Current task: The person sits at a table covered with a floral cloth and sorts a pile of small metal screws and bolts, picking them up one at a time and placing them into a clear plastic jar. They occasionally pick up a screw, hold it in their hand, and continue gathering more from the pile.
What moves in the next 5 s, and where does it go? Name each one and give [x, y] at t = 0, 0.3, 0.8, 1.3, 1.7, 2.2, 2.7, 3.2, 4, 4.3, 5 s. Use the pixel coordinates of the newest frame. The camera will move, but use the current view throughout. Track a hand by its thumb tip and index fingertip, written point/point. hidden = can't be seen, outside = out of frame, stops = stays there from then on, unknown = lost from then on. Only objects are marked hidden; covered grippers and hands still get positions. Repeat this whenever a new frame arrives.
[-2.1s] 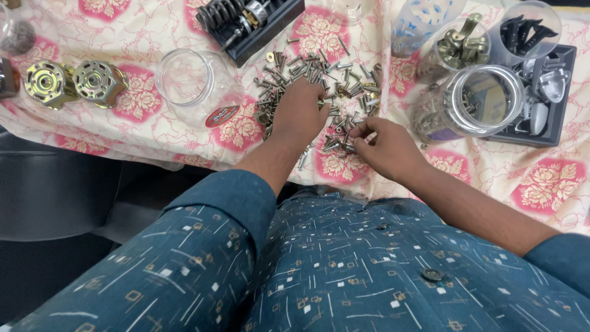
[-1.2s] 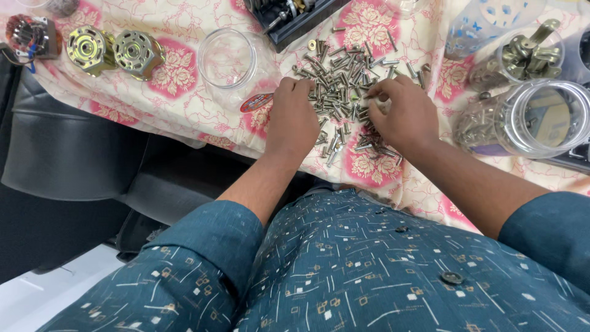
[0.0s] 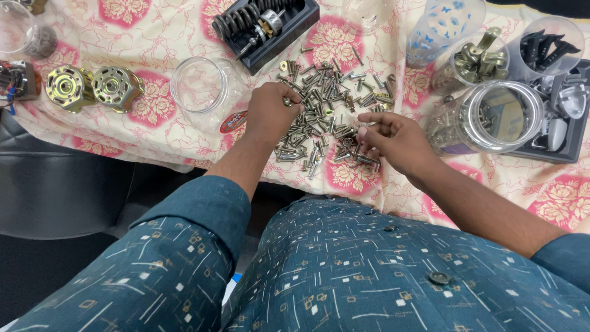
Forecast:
handful of metal screws: hidden [360, 124] [377, 114] [377, 131] [404, 170] [399, 169] [534, 129] hidden hidden hidden hidden
left hand: [302, 110]/[296, 103] [318, 94]/[318, 88] [367, 117]/[376, 81] [345, 101]/[348, 83] [338, 178]/[334, 167] [395, 162]/[390, 144] [431, 136]/[432, 126] [365, 146]/[361, 141] [324, 134]/[323, 127] [326, 140]/[323, 134] [342, 135]/[343, 127]
right hand: [366, 135]/[362, 124] [381, 106]/[351, 113] [392, 92]/[376, 97] [383, 106]/[373, 117] [396, 152]/[387, 156] [411, 132]/[389, 151] [582, 102]/[528, 100] [589, 90]/[548, 79] [344, 142]/[347, 127] [351, 144]/[353, 134] [387, 123]/[377, 122]

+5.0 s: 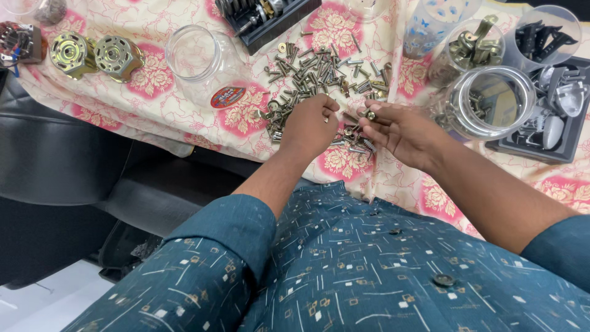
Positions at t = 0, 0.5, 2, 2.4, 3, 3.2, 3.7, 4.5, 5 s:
small bunch of metal screws: [370, 116] [368, 121] [370, 118] [402, 104] hidden hidden hidden hidden hidden
brass-colored metal piece: hidden hidden hidden hidden hidden [282, 93] [310, 85] [486, 22] hidden
left hand: [332, 116]/[333, 109] [345, 114]/[344, 109] [302, 131]/[304, 129] [295, 115]/[290, 97] [285, 101]/[286, 92] [285, 99]/[281, 87] [305, 72]/[305, 67] [347, 82]/[349, 83] [354, 90]/[356, 91]
right hand: [377, 108]/[368, 107] [381, 119]/[375, 120] [354, 122]/[366, 121] [419, 96]/[409, 98] [499, 79]/[500, 68] [493, 60]/[488, 53] [342, 107]/[349, 91] [484, 34]/[497, 14] [477, 39]/[478, 18]

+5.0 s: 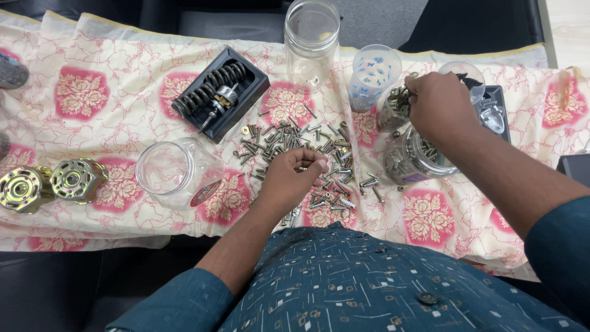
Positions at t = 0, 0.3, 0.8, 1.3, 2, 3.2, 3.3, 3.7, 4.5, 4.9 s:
small bunch of metal screws: hidden hidden hidden hidden hidden [346, 184] [352, 181] [353, 187] [470, 138] hidden
left hand: [326, 164]/[326, 161] [320, 163]/[322, 162] [300, 169]/[299, 166] [294, 189]/[294, 178] [318, 208]/[309, 200] [320, 202]/[307, 200] [318, 199]/[306, 200] [332, 187]/[321, 186] [336, 206]/[336, 198] [320, 209]/[320, 200]
right hand: [412, 98]/[406, 82] [422, 99]/[420, 76] [417, 91]/[413, 74] [340, 193]/[339, 180] [333, 208]/[337, 199] [331, 189]/[336, 185] [335, 180]/[337, 181] [352, 177]/[348, 175] [448, 134]/[448, 124] [375, 203]/[386, 193]

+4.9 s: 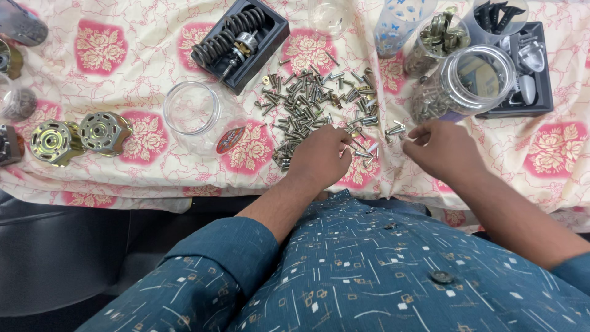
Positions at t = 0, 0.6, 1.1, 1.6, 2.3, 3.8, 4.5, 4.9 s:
left hand: [347, 152]/[347, 144] [305, 130]/[305, 115] [303, 114]/[302, 106] [307, 118]/[298, 116] [371, 132]/[368, 122] [303, 99]/[301, 90] [318, 104]/[312, 94] [314, 111]/[315, 96]
right hand: [403, 146]/[414, 137] [359, 139]/[358, 137] [373, 156]/[372, 159] [373, 151]/[372, 159] [364, 104]/[355, 116] [402, 127]/[392, 122] [425, 133]/[415, 131] [429, 151]/[417, 150]

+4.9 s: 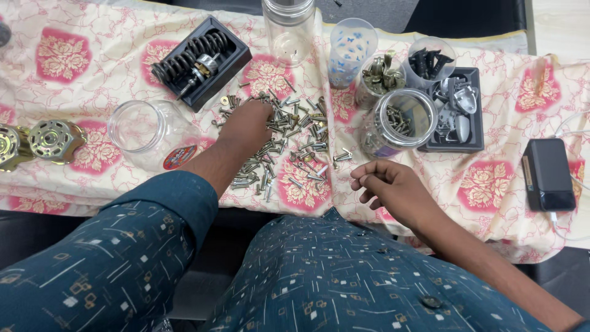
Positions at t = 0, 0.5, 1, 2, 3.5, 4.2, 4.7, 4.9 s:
small bunch of metal screws: hidden hidden hidden [328, 158] [322, 142] [388, 121] hidden hidden
left hand: [267, 132]/[269, 118] [273, 131]/[270, 125] [269, 136]/[273, 127] [296, 140]/[292, 126] [312, 130]/[308, 125] [296, 135]/[293, 133] [302, 134]/[299, 129] [313, 124]/[311, 118]
right hand: [365, 180]/[356, 178] [375, 172]/[365, 173] [357, 164]/[349, 164] [319, 140]/[314, 153] [321, 127]/[311, 136] [393, 102]/[384, 106] [416, 105]/[411, 97] [404, 119]/[397, 112]

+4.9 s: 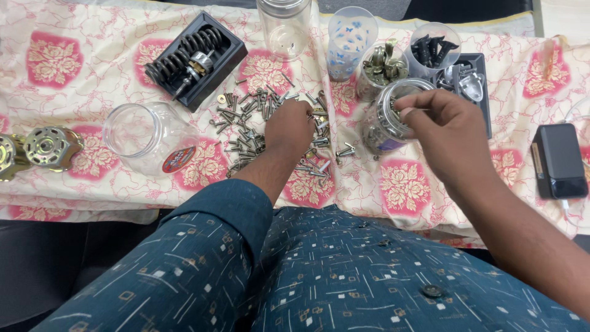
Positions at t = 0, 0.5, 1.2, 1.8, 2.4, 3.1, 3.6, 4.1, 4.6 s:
left hand: [311, 120]/[310, 114] [307, 128]/[306, 127] [348, 125]/[343, 121] [325, 109]/[329, 102] [309, 122]/[306, 115] [304, 158]/[300, 136] [285, 159]/[284, 150] [294, 173]/[294, 165] [242, 165]/[238, 151]
right hand: [407, 112]/[398, 105] [361, 139]/[353, 134] [357, 139]/[350, 133] [421, 94]/[429, 86] [379, 110]/[372, 102] [361, 200]/[357, 166] [371, 212]/[369, 168] stops

